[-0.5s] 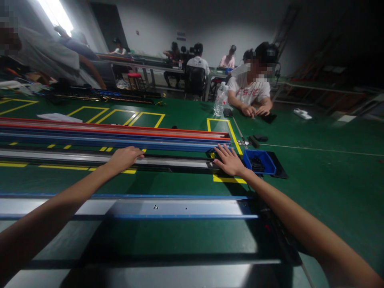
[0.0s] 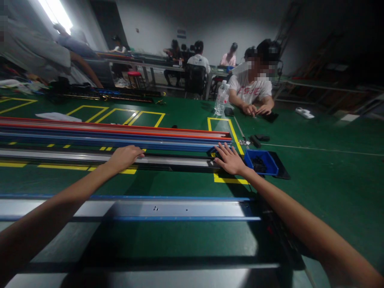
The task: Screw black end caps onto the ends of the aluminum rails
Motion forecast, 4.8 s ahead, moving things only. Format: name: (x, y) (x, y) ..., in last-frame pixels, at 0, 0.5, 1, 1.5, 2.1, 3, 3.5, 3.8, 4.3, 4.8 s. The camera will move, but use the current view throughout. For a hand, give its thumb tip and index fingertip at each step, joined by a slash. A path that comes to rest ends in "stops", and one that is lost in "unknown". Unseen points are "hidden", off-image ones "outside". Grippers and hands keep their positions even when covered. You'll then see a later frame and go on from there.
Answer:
black-edged aluminum rail: (99, 158) (100, 157) (101, 157) (103, 155) (104, 154) (105, 153) (106, 152) (108, 151) stops
left hand: (138, 155)/(144, 156) (139, 154)/(144, 155) (138, 153)/(145, 154) (142, 151)/(145, 153) (142, 150)/(150, 145) (143, 149)/(151, 144) (139, 150)/(150, 145) (139, 150)/(151, 143) (142, 147)/(151, 143) (147, 146)/(150, 143)
right hand: (214, 159)/(215, 147) (214, 158)/(214, 146) (214, 157)/(214, 145) (214, 156)/(213, 144) (214, 155)/(214, 145) (214, 153)/(213, 145) (215, 153)/(213, 145) (215, 153)/(214, 145) (215, 152)/(214, 145) (214, 149)/(214, 144)

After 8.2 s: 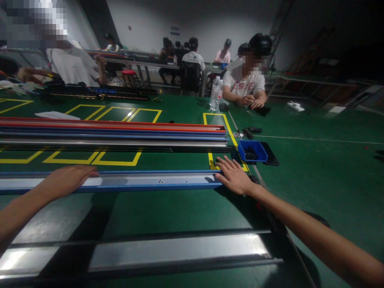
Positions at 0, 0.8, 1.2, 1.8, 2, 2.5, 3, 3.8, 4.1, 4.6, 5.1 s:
blue-edged aluminum rail: (123, 181) (123, 178) (123, 176) (123, 175) (123, 173) (123, 171) (124, 169) (124, 167) stops
left hand: (93, 173)/(95, 173) (92, 170)/(99, 172) (97, 168)/(99, 171) (98, 166)/(100, 168) (96, 166)/(101, 168) (100, 163)/(103, 162) (102, 161)/(104, 162) (101, 159)/(105, 161) (104, 158)/(105, 159) (102, 158)/(106, 159) (105, 156)/(106, 157)

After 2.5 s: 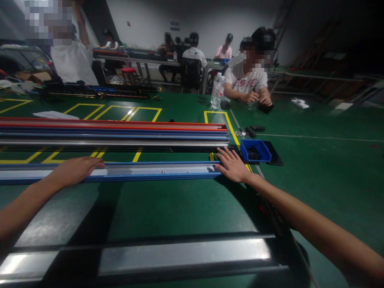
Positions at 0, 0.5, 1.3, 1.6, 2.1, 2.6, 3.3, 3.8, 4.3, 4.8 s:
blue-edged aluminum rail: (123, 172) (123, 170) (123, 167) (123, 167) (123, 167) (122, 165) (122, 164) (122, 163) (122, 160) (124, 157)
left hand: (99, 164)/(102, 163) (101, 162)/(103, 163) (100, 160)/(104, 161) (103, 159)/(104, 159) (101, 159)/(105, 160) (104, 157)/(105, 157) (105, 155)/(107, 156) (107, 154)/(107, 156) (112, 148)/(108, 148) (113, 146)/(115, 144)
right hand: (215, 165)/(214, 155) (215, 163)/(214, 152) (215, 161)/(214, 148) (214, 160)/(213, 147) unknown

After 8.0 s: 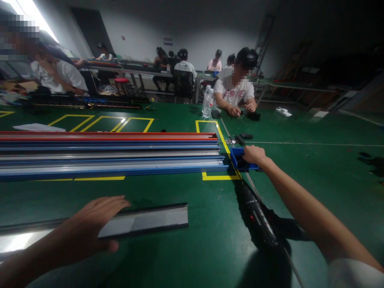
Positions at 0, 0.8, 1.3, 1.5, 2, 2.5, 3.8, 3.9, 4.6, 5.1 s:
black-edged aluminum rail: hidden (85, 233) (87, 232) (96, 230) (101, 227) (108, 228) (107, 233) (107, 233) (93, 240) (92, 243)
black plastic end cap: hidden (212, 197) (206, 204) (205, 211) (208, 212) (201, 215) (190, 220) (191, 220) (186, 226) (185, 226)
right hand: (242, 155)/(245, 155) (219, 192)/(219, 195) (205, 219)/(202, 217) (208, 224)/(195, 220) (210, 224)/(205, 219) (202, 219)/(197, 213) (241, 159)/(243, 156) (238, 158)/(241, 153) (234, 154)/(238, 150) (219, 196)/(220, 197)

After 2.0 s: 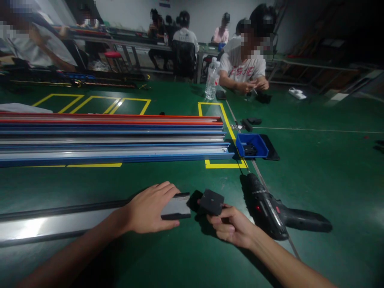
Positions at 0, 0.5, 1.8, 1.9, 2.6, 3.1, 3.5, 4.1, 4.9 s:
black-edged aluminum rail: (95, 219) (103, 221) (103, 224) (103, 224) (88, 232) (85, 236) (82, 232) (88, 221) (79, 213)
black plastic end cap: (212, 202) (204, 204) (192, 210) (193, 210) (189, 215) (187, 216) (181, 210) (187, 207) (190, 203)
left hand: (177, 222)/(178, 200) (177, 223)/(182, 198) (192, 222)/(196, 204) (193, 222)/(196, 204) (188, 229)/(193, 209) (188, 233)/(197, 205) (164, 233)/(166, 194) (160, 225)/(161, 195) (162, 216)/(160, 190)
right hand: (215, 216)/(208, 210) (205, 209)/(200, 202) (249, 146)/(251, 143) (246, 145)/(249, 139) (241, 141)/(245, 136) (224, 186)/(224, 186) (197, 221)/(198, 187) (177, 230)/(181, 198) (180, 217)/(188, 197)

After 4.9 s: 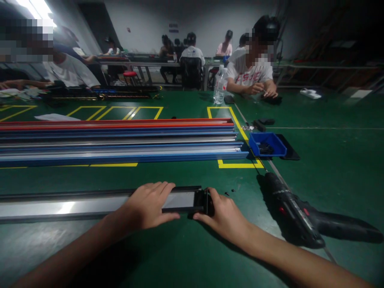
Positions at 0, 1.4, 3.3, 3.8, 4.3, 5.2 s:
black-edged aluminum rail: (101, 205) (118, 201) (116, 202) (118, 200) (101, 201) (101, 201)
black plastic end cap: (205, 202) (203, 200) hidden hidden (195, 200) hidden
black cordless drill: (300, 214) (300, 214) hidden (309, 231) (279, 192) (281, 185)
left hand: (178, 214)/(174, 189) (211, 213)/(215, 185) (207, 202)/(207, 202) (200, 198)/(199, 201) (199, 178)/(201, 181) (236, 187)/(236, 191)
right hand: (195, 217)/(202, 196) (229, 197)/(224, 196) unknown

